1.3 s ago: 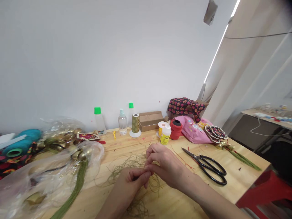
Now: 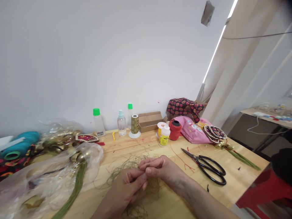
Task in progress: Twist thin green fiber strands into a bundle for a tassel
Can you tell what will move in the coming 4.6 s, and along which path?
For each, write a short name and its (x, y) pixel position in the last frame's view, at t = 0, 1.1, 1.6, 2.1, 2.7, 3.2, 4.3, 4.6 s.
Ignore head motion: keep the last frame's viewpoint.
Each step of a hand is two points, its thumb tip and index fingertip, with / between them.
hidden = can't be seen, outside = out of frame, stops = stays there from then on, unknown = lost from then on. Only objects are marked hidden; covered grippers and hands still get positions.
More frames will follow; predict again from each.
green fiber bundle: (144, 173) hidden (121, 148) (126, 160) (132, 174) (134, 172) (147, 161) (148, 159)
tangle of loose green fibers: (128, 169) (128, 169) (137, 170) (143, 168) (142, 166) (132, 163) stops
right hand: (147, 173)/(143, 172) (173, 163)/(168, 161) (156, 152)/(155, 156) (170, 164)/(165, 164) (163, 162)/(162, 164) (169, 162)/(168, 160) (158, 156)/(154, 158) (157, 157)/(155, 159)

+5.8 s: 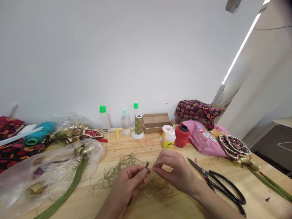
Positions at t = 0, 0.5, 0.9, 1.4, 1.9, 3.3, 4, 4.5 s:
green fiber bundle: (147, 166) (146, 165) (150, 167) (148, 166) (150, 167) (144, 164) (114, 146) (126, 151)
left hand: (150, 169)/(148, 179) (148, 168)/(152, 169) (151, 171)/(153, 181) (149, 170)/(150, 180) (150, 171)/(149, 185) (144, 165)/(146, 165) (116, 150)/(119, 149) (128, 156)/(131, 158)
right hand: (154, 168)/(154, 171) (153, 177)/(153, 179) (154, 172)/(154, 172) (156, 167)/(155, 169) (154, 169)/(154, 172) (138, 189)/(137, 196) (180, 183)/(176, 181) (176, 174)/(176, 178)

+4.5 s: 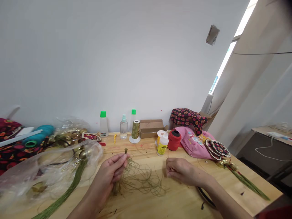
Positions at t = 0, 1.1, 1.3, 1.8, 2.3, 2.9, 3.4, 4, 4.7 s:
green fiber bundle: (126, 152) (140, 162) (141, 163) (139, 162) (133, 157) (133, 157) (89, 150) (132, 152) (132, 158)
tangle of loose green fibers: (139, 178) (139, 178) (139, 178) (139, 178) (139, 178) (139, 178) (122, 172) (124, 167) (124, 167)
left hand: (128, 156)/(130, 158) (142, 166)/(144, 168) (142, 167)/(144, 171) (140, 165)/(142, 167) (135, 158)/(139, 158) (134, 160)/(138, 161) (86, 145)/(83, 141) (132, 156)/(132, 158) (133, 161)/(133, 166)
right hand: (169, 173)/(168, 176) (144, 161)/(145, 165) (145, 160)/(145, 164) (146, 159)/(145, 163) (132, 172)/(135, 183) (133, 173)/(137, 184) (139, 180)/(136, 183) (167, 171)/(163, 171) (158, 170)/(155, 168)

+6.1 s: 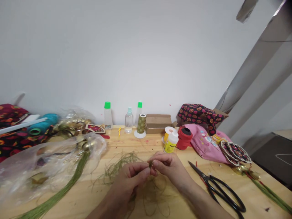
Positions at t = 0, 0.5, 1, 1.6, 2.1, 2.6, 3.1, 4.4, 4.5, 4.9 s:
green fiber bundle: (151, 165) (152, 166) (152, 167) (151, 166) (151, 168) (154, 173) (154, 174) (149, 160) stops
left hand: (151, 168)/(155, 176) (152, 169)/(155, 177) (153, 170)/(156, 178) (152, 170)/(155, 177) (152, 172)/(155, 181) (154, 177)/(157, 189) (154, 177)/(158, 190) (154, 166)/(155, 165) (153, 166)/(155, 165) (153, 166)/(152, 176)
right hand: (152, 162)/(148, 168) (156, 157)/(152, 158) (156, 159)/(154, 158) (159, 155)/(154, 152) (156, 161)/(150, 160) (157, 164)/(152, 162) (157, 163)/(156, 162) (151, 167)/(148, 165) (151, 166)/(148, 164) (152, 163)/(150, 162)

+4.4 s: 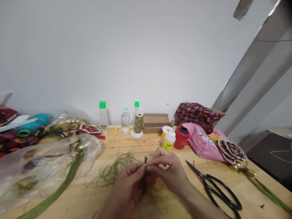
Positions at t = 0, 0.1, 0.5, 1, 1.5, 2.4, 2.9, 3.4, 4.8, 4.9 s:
green fiber bundle: (146, 161) (146, 162) (146, 162) (144, 162) (147, 165) (129, 151) (46, 144) (71, 145) (144, 163) (133, 156)
tangle of loose green fibers: (120, 167) (120, 167) (120, 167) (120, 167) (120, 167) (120, 167) (123, 175) (119, 176) (136, 173) (143, 178)
left hand: (150, 167)/(151, 165) (150, 167)/(151, 166) (149, 167)/(148, 177) (147, 166)/(148, 174) (150, 170)/(149, 184) (132, 150)/(137, 152) (38, 126)/(35, 118) (77, 140)/(82, 134) (146, 167)/(148, 166) (137, 159)/(139, 158)
right hand: (147, 168)/(144, 166) (147, 167)/(144, 165) (148, 164)/(146, 163) (148, 165)/(144, 163) (148, 166)/(146, 170) (136, 175)/(131, 181) (144, 183)/(142, 184) (147, 202)/(137, 191) (148, 171)/(152, 169) (152, 171)/(156, 167)

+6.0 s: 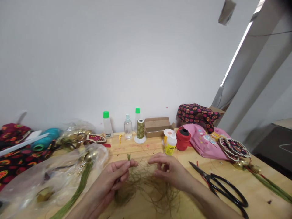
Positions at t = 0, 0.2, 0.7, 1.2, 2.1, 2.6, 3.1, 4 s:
green fiber bundle: (129, 159) (130, 163) (135, 166) (131, 159) (142, 167) (143, 171) (144, 175) (86, 160)
tangle of loose green fibers: (148, 184) (148, 184) (148, 184) (148, 184) (148, 184) (148, 184) (148, 184) (127, 179)
left hand: (130, 162)/(137, 165) (131, 165)/(137, 170) (137, 169)/(141, 175) (137, 163)/(141, 162) unknown
right hand: (152, 175)/(147, 165) (141, 172)/(137, 176) (148, 164)/(144, 167) (145, 170)/(143, 168) (144, 170)/(144, 169) (149, 158)/(146, 161) (146, 174)/(146, 175) (136, 183)/(130, 183)

